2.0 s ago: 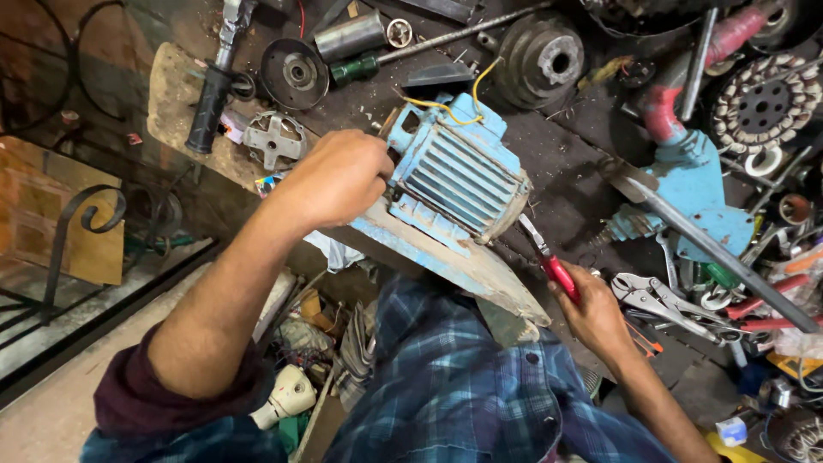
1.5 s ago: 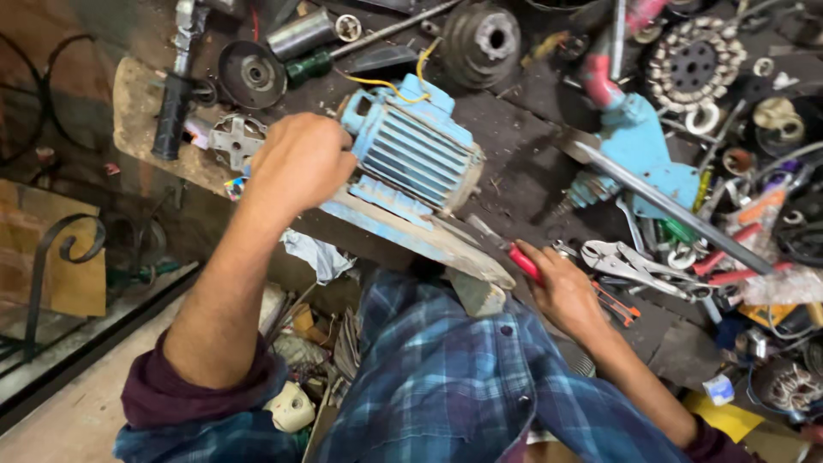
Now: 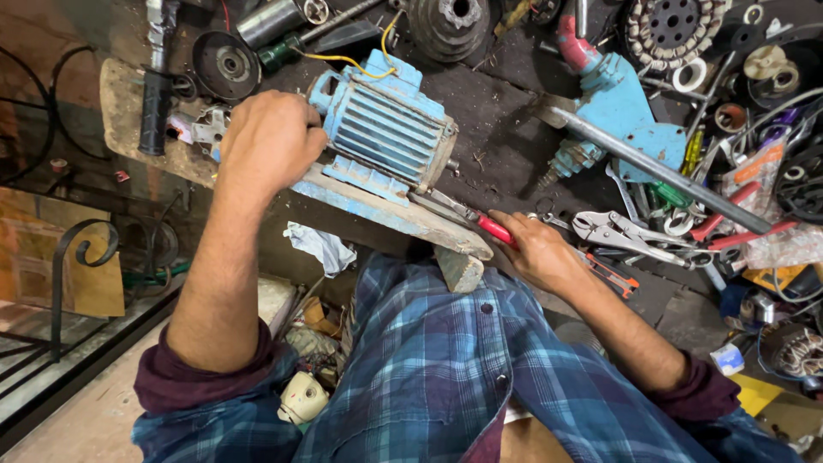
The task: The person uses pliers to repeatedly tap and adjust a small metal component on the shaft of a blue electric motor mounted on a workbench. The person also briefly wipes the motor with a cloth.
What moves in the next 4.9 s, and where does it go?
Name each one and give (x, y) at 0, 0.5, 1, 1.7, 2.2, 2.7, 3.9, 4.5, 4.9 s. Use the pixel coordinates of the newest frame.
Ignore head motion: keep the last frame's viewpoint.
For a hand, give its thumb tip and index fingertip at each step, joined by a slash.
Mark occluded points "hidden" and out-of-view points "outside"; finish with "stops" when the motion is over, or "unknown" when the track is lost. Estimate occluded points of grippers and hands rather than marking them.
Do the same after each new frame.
left hand: (318, 130)/(310, 127) (318, 126)/(311, 123) (312, 123)/(307, 114) (306, 115)/(299, 110) (308, 112)/(300, 106) (314, 114)/(304, 108) (310, 114)/(296, 104) stops
right hand: (496, 243)/(494, 210) (493, 247)/(487, 230) (502, 225)/(504, 249) (507, 241)/(497, 197) (501, 246)/(494, 199) (512, 244)/(503, 227) (495, 242)/(489, 196) (495, 248)/(486, 201) (500, 239)/(494, 216)

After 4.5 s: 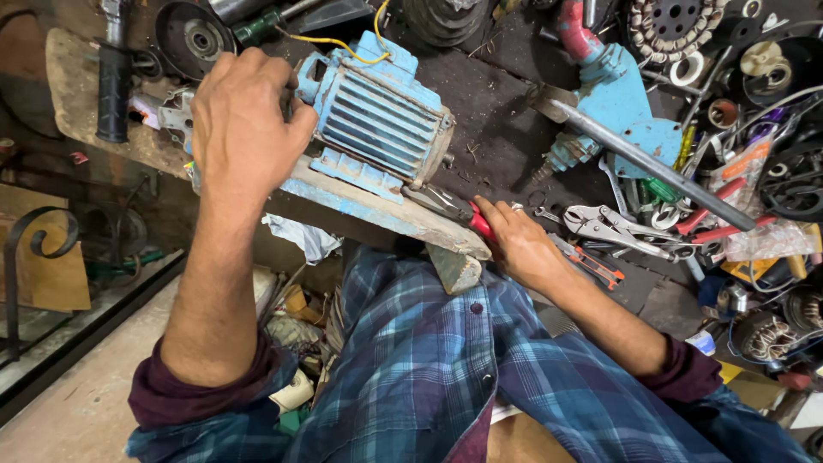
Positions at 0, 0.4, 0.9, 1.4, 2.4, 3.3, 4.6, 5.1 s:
red-handled pliers: (471, 217) (478, 214) (484, 216) (475, 215) (517, 212) (476, 216) (485, 217) (479, 207)
left hand: (296, 105)/(281, 93) (297, 104)/(281, 92) (295, 105)/(284, 82) (288, 96)/(275, 85) (307, 102)/(303, 93) (308, 107)/(296, 99) (301, 96)/(289, 76) (289, 95)/(280, 82)
right hand: (489, 245)/(482, 197) (495, 237)/(489, 212) (501, 239)/(491, 244) (495, 240)/(483, 191) (505, 248)/(494, 225) (497, 245)/(488, 201) (500, 231)/(499, 248) (496, 234)/(487, 190)

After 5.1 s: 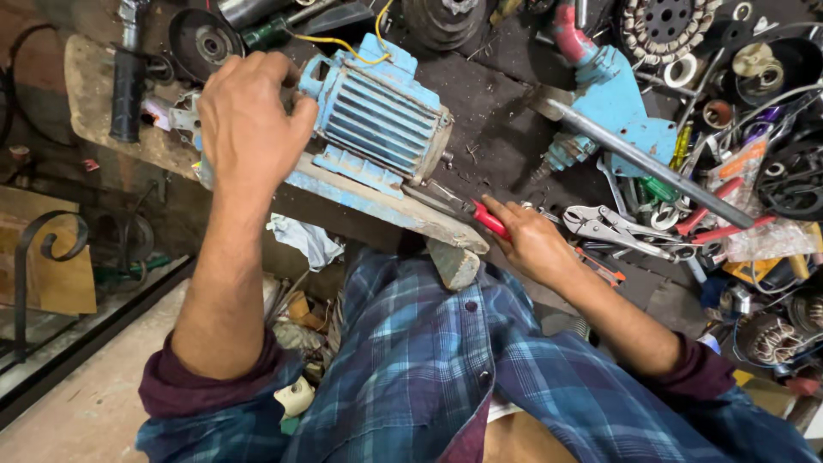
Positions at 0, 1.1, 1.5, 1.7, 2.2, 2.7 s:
left hand: (294, 97)/(286, 85) (305, 110)/(297, 86) (298, 105)/(287, 85) (293, 98)/(284, 81) (289, 104)/(282, 86) (289, 109)/(280, 90)
right hand: (494, 238)/(485, 195) (491, 239)/(504, 250) (497, 242)/(490, 242) (496, 230)/(484, 187) (495, 233)/(489, 181) (497, 237)/(490, 183)

